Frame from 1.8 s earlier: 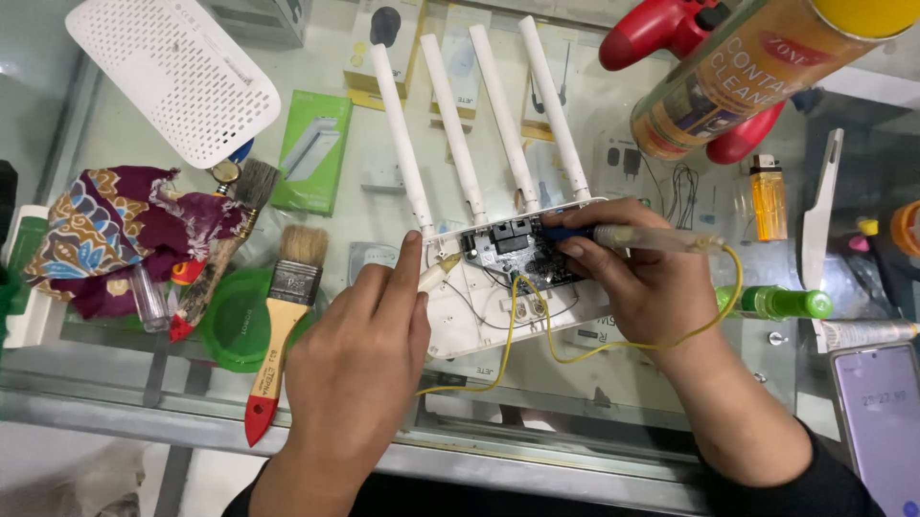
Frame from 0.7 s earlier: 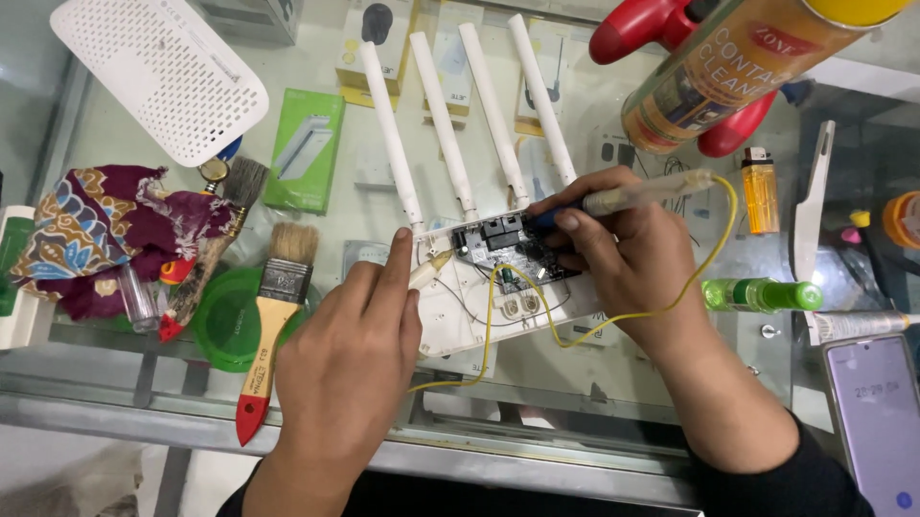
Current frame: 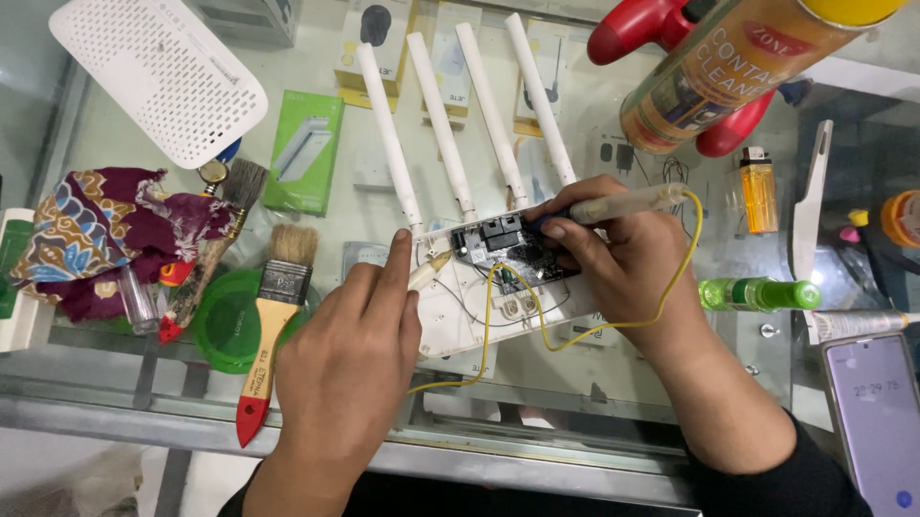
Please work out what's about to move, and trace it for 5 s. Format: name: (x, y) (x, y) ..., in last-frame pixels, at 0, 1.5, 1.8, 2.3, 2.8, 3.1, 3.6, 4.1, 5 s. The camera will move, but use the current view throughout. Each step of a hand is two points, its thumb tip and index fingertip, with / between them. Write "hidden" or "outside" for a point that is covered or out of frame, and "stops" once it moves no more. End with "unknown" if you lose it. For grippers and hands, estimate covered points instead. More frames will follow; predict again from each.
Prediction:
blue and clear LED test probe: (607, 207) (608, 217) (608, 218) (534, 167) (519, 144) (526, 150) (552, 178) (720, 263) (661, 317)
white test probe with yellowish tip: (420, 276) (419, 275) (421, 275) (382, 255) (391, 223) (395, 221) (390, 246) (407, 284) (416, 290)
opened white router with four antennas: (500, 276) (500, 275) (502, 277) (451, 252) (448, 218) (450, 218) (460, 246) (494, 293) (494, 293)
left hand: (405, 292)/(406, 232) (404, 289)/(403, 231) (404, 291)/(405, 232) (372, 275)/(362, 219) (384, 236)/(377, 189) (389, 239)/(378, 187) (379, 264)/(374, 209) (393, 301)/(394, 242) (400, 308)/(406, 247)
right hand: (554, 220)/(542, 223) (555, 226)/(544, 228) (554, 227)/(542, 227) (495, 187)/(489, 194) (487, 160)/(487, 166) (494, 163)/(494, 165) (510, 189)/(505, 193) (689, 267)/(695, 217) (590, 332)/(576, 313)

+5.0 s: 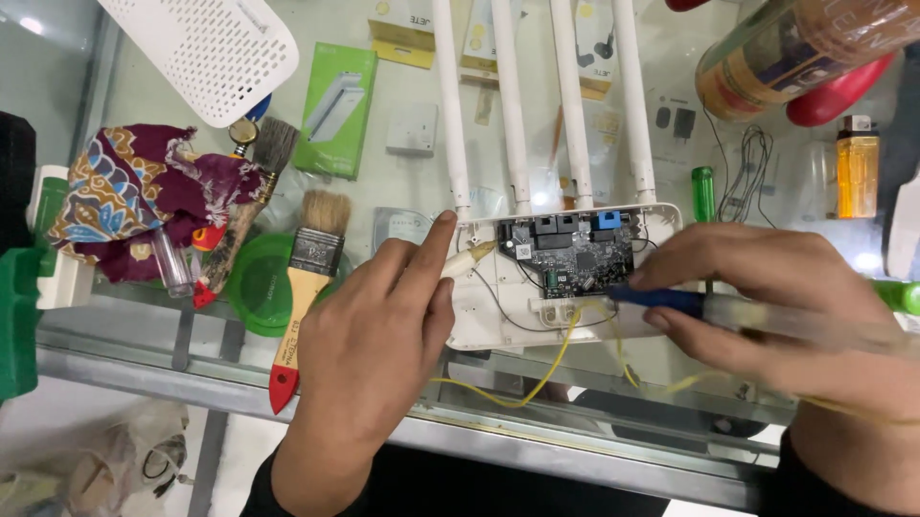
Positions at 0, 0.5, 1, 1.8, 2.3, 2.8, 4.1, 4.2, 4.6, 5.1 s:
blue and clear LED test probe: (747, 313) (666, 301) (654, 292) (650, 288) (651, 287) (649, 284) stops
right hand: (656, 323)/(640, 300) (599, 295)/(578, 257) (579, 295)/(566, 256) (581, 291)/(561, 257) (577, 286)/(560, 260) (576, 283)/(562, 254) stops

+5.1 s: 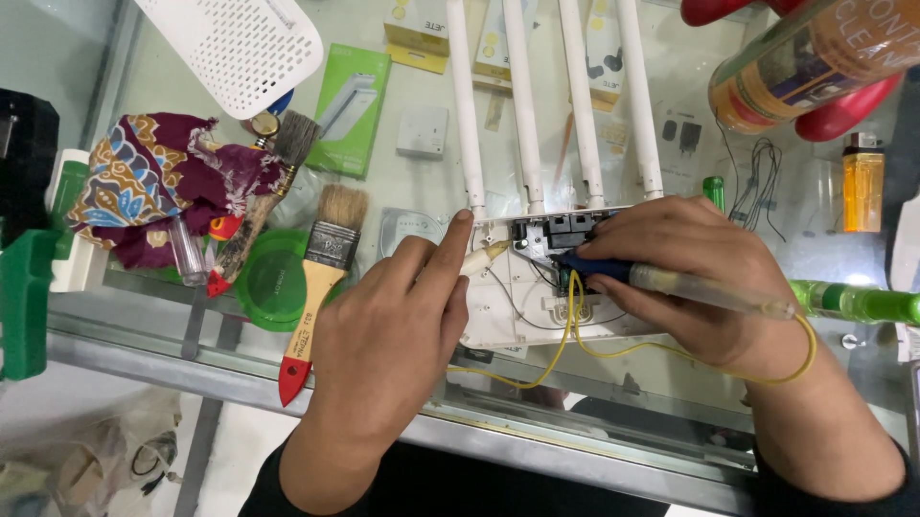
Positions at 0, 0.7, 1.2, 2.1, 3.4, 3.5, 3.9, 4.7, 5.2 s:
blue and clear LED test probe: (670, 284) (686, 283) (686, 283) (688, 279) (683, 283) (686, 281) (704, 277) (686, 284) (686, 286)
right hand: (594, 285)/(584, 254) (610, 284)/(596, 262) (607, 286)/(594, 264) (609, 283)/(597, 257) (607, 285)/(595, 259) (611, 285)/(597, 257) (620, 281)/(610, 257) (610, 289)/(597, 262) (611, 289)/(598, 263)

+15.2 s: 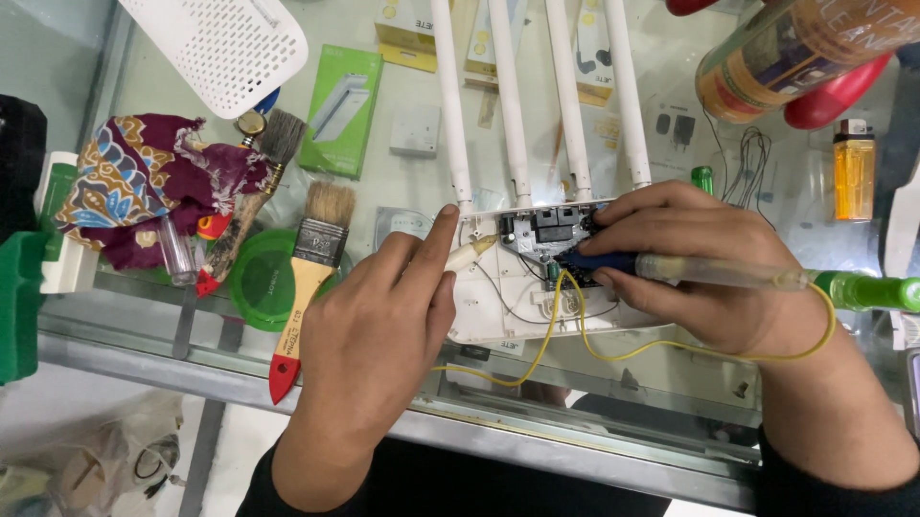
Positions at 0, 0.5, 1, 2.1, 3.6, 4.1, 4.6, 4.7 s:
blue and clear LED test probe: (678, 269) (676, 269) (674, 269) (676, 268) (727, 271) (704, 272) stops
right hand: (601, 276)/(586, 252) (600, 278)/(585, 254) (601, 278)/(587, 254) (601, 276)/(586, 252) (649, 289)/(621, 254) (633, 292)/(604, 255) stops

